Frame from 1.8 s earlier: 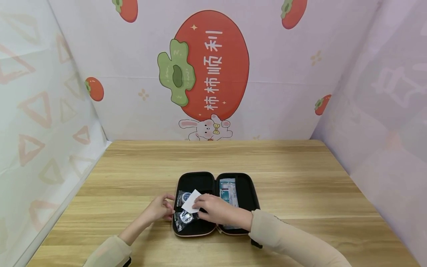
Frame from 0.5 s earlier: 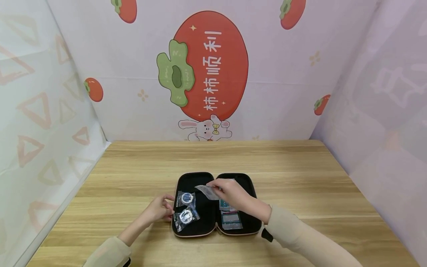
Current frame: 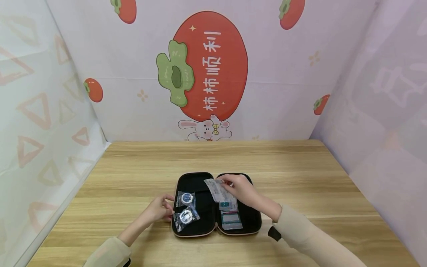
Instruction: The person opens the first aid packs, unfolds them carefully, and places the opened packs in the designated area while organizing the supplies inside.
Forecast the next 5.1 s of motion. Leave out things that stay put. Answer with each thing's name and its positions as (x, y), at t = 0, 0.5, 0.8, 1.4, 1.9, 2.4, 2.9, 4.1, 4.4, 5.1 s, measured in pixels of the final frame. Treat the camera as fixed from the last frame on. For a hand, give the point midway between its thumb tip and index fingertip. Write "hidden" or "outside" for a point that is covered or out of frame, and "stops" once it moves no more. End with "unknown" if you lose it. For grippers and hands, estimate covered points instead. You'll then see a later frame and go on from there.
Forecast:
white printed flat packet: (219, 190) (230, 191) (238, 191) (247, 194) (251, 199) (251, 203) (250, 206) (242, 208) (241, 208) (237, 210)
right hand: (219, 184) (232, 183) (240, 183) (251, 186) (255, 191) (254, 195) (253, 198) (245, 201) stops

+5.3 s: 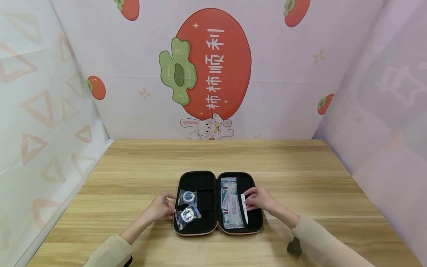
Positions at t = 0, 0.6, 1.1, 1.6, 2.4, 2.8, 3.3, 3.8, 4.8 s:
left hand: (173, 207) (173, 207) (173, 207) (173, 207) (173, 207) (173, 207) (172, 206) (178, 197) (185, 199)
right hand: (245, 201) (242, 201) (241, 199) (246, 196) (258, 195) (260, 198) stops

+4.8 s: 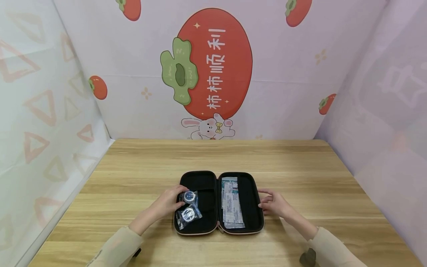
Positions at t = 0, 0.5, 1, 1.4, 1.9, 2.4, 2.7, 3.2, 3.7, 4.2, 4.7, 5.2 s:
tape roll in clear wrapper: (189, 197) (191, 198) (194, 198) (197, 197) (198, 193) (198, 190) (198, 189) (198, 185) (198, 181) stops
left hand: (186, 199) (188, 201) (191, 201) (194, 199) (196, 196) (196, 195) (196, 193) (196, 188) (195, 185) (193, 188) (191, 193) (191, 201)

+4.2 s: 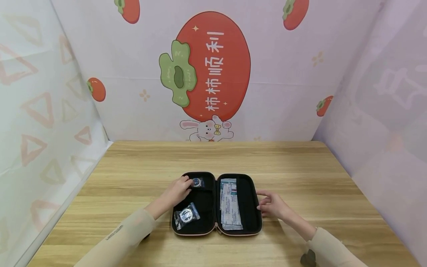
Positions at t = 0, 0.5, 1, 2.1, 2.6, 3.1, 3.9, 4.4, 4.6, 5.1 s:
tape roll in clear wrapper: (186, 216) (186, 216) (186, 216) (186, 216) (187, 215) (186, 215) (187, 208) (189, 200) (190, 199) (194, 201)
left hand: (192, 189) (190, 194) (190, 203) (187, 216) (188, 218) (188, 215) (188, 204) (189, 196) (191, 195) (195, 197)

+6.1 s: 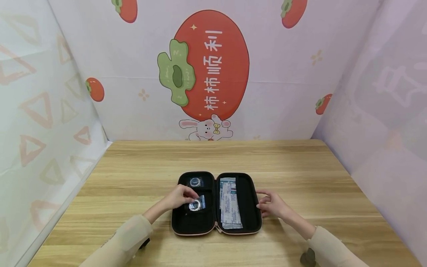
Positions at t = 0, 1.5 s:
tape roll in clear wrapper: (194, 205) (195, 219)
left hand: (195, 201) (194, 211)

